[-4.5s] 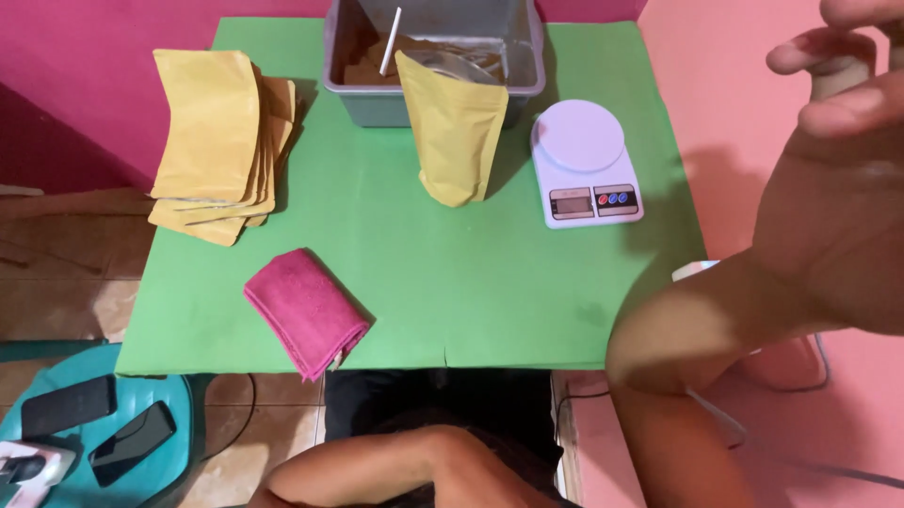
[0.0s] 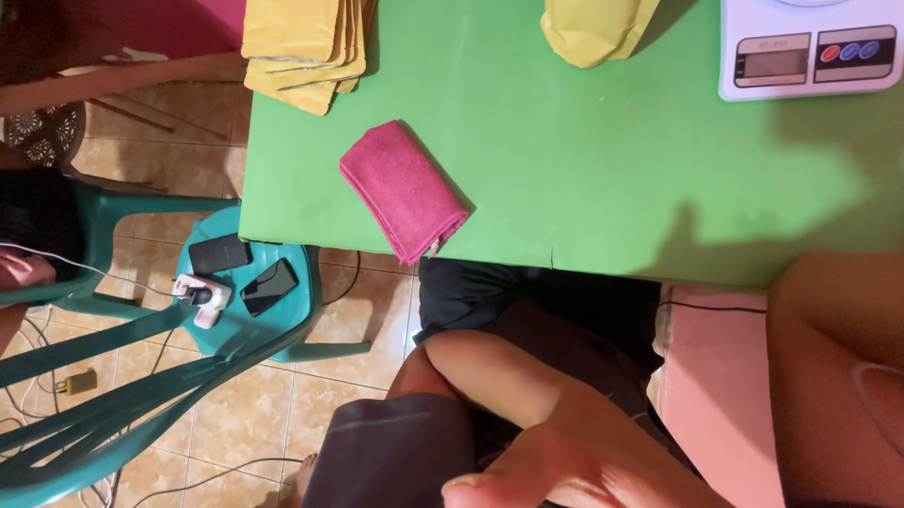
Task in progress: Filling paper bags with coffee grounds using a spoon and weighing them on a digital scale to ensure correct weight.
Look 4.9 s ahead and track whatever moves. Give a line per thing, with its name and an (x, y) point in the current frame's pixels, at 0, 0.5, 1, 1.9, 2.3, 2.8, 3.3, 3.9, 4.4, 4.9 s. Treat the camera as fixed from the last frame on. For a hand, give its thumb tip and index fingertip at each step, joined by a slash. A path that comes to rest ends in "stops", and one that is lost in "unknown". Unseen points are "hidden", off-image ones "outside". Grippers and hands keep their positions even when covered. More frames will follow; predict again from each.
open yellow paper pouch: (596, 23) (596, 23) (596, 23) outside outside outside outside outside outside outside
left hand: outside (450, 444)/(665, 476) outside (552, 16)/(553, 13) outside (551, 10)/(552, 3) (548, 12)/(546, 1) outside outside outside

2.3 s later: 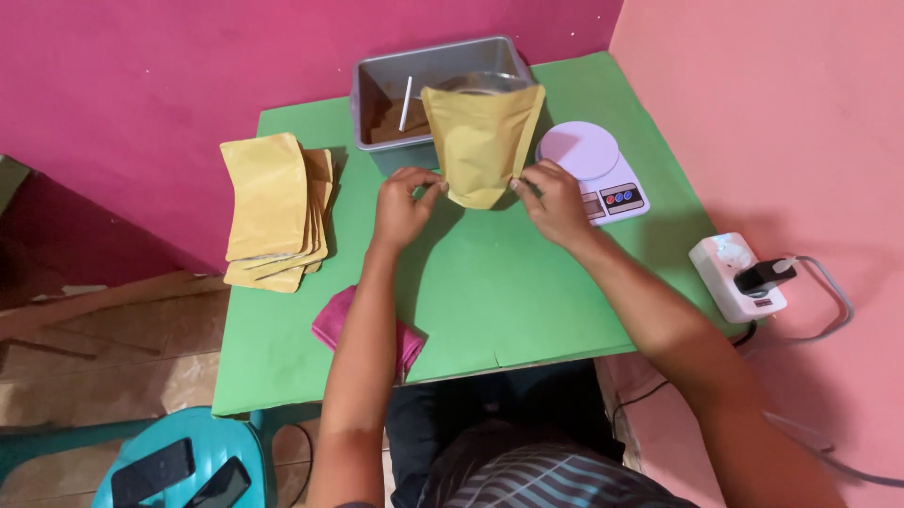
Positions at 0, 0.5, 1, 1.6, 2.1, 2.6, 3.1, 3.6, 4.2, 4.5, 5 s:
open yellow paper pouch: (480, 143) (468, 169) (468, 164) (474, 142) (477, 159) (523, 119) (479, 157) (501, 137) (495, 132) (478, 155) (481, 155)
left hand: (440, 187)/(444, 187) (441, 208)/(441, 203) (440, 209)/(438, 203) (431, 185)/(432, 171) (436, 198)/(438, 171) (416, 182)/(418, 167) (421, 184)/(425, 174) (414, 178)/(419, 169) (416, 180)/(422, 173) stops
right hand: (513, 185)/(520, 192) (498, 216)/(509, 214) (499, 212)/(510, 214) (489, 205)/(496, 211) (495, 224)/(510, 225) (486, 190)/(497, 205) (495, 220)/(515, 226) (490, 200)/(499, 210) (489, 203)/(507, 212) (491, 214)/(507, 223) (494, 217)/(515, 228)

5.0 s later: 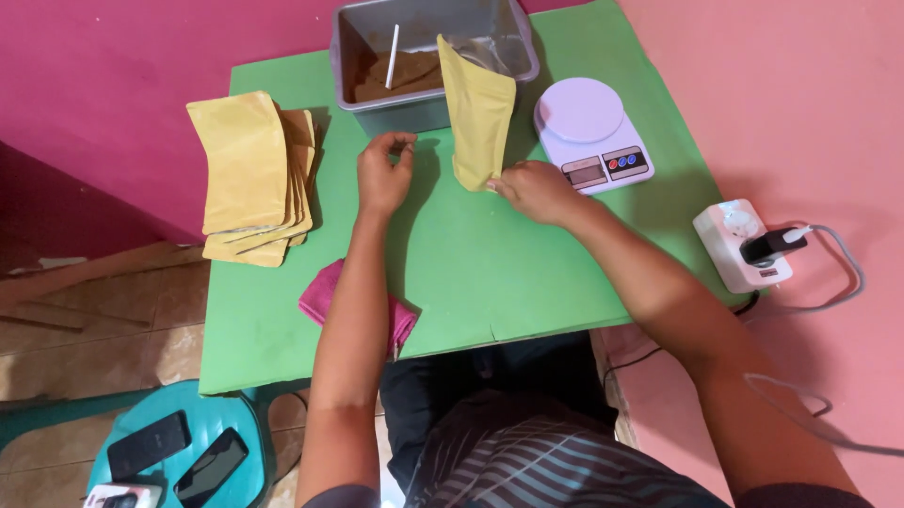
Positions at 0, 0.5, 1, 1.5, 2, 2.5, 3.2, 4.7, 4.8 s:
open yellow paper pouch: (477, 116) (486, 113) (484, 105) (479, 119) (481, 107) (478, 122) (497, 93) (479, 122) (471, 120)

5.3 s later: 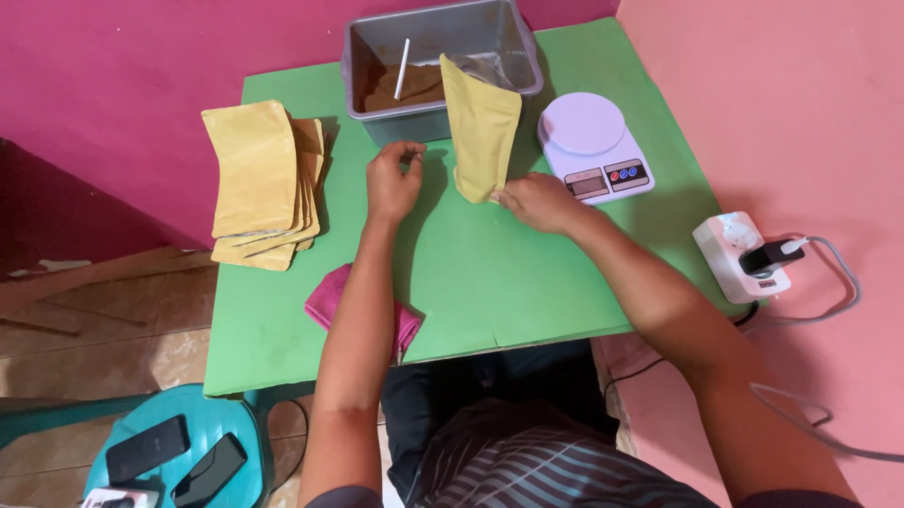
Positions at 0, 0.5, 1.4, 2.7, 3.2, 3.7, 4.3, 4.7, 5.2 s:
left hand: (417, 159)/(423, 151) (426, 180)/(425, 166) (407, 159)/(396, 138) (413, 167)/(400, 150) (423, 180)/(411, 169) (430, 188)/(417, 177) (413, 169)/(398, 154) (429, 187)/(413, 183) (420, 170)/(407, 154)

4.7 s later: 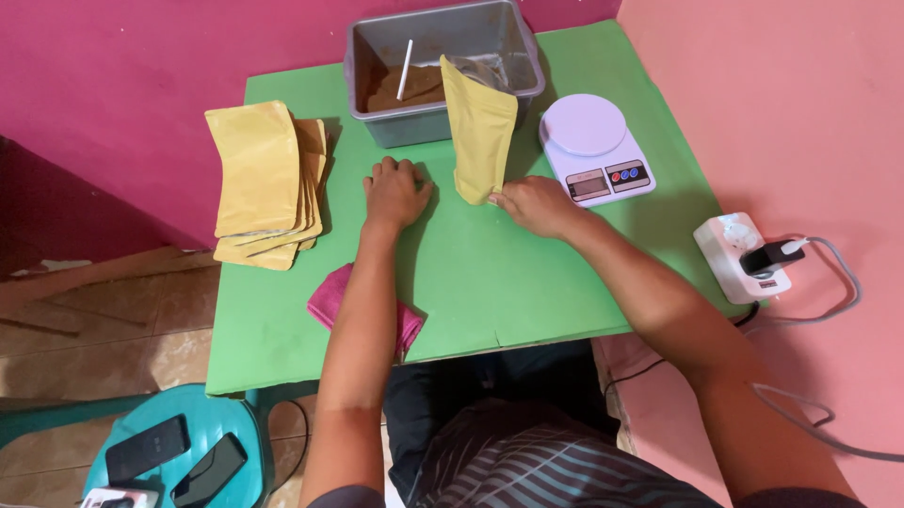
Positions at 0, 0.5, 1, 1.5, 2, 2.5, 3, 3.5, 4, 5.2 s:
open yellow paper pouch: (480, 131) (480, 133) (480, 131) (476, 134) (480, 128) (475, 138) (474, 132) (466, 140) (466, 140) (563, 76)
left hand: (431, 189)/(415, 184) (421, 172)/(409, 156) (436, 186)/(425, 173) (440, 192)/(425, 163) (448, 185)/(441, 152) (447, 183)/(444, 178) (441, 178)/(438, 174) (439, 188)/(433, 184) (439, 188)/(434, 183) (454, 183)/(455, 181)
right hand: (491, 198)/(509, 210) (490, 199)/(510, 210) (491, 199)/(510, 211) (491, 200)/(509, 210) (509, 183)/(521, 186) (511, 180)/(520, 182) (511, 174)/(518, 175) (612, 156)/(612, 120) (614, 180)/(616, 134) (584, 113)/(575, 130)

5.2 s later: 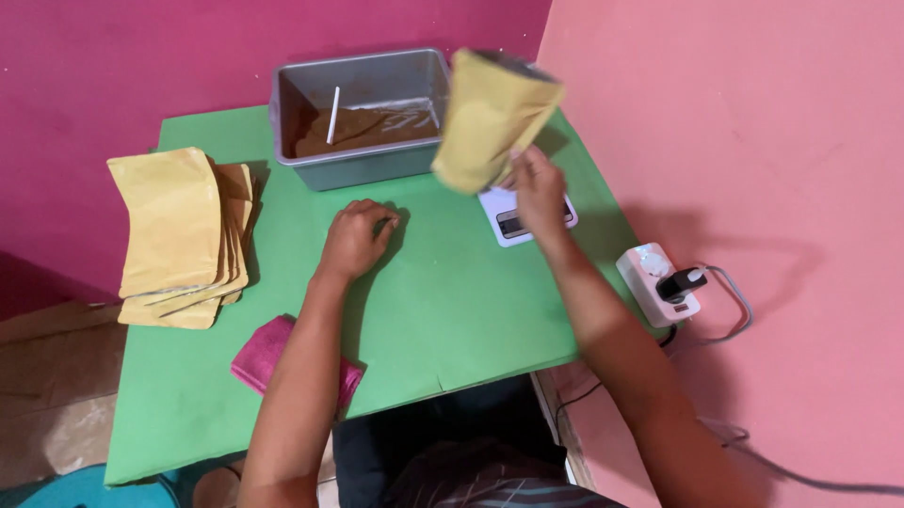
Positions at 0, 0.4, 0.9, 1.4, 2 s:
open yellow paper pouch: (492, 121) (535, 103) (534, 107) (533, 107) (412, 181)
left hand: (394, 224)/(395, 222) (397, 226)/(400, 224) (395, 225)/(399, 222) (396, 226)/(400, 223) (428, 237)/(361, 157)
right hand: (513, 155)/(507, 171) (550, 138)/(545, 145) (568, 133)/(573, 124) (544, 145)/(552, 132) (442, 225)/(443, 229)

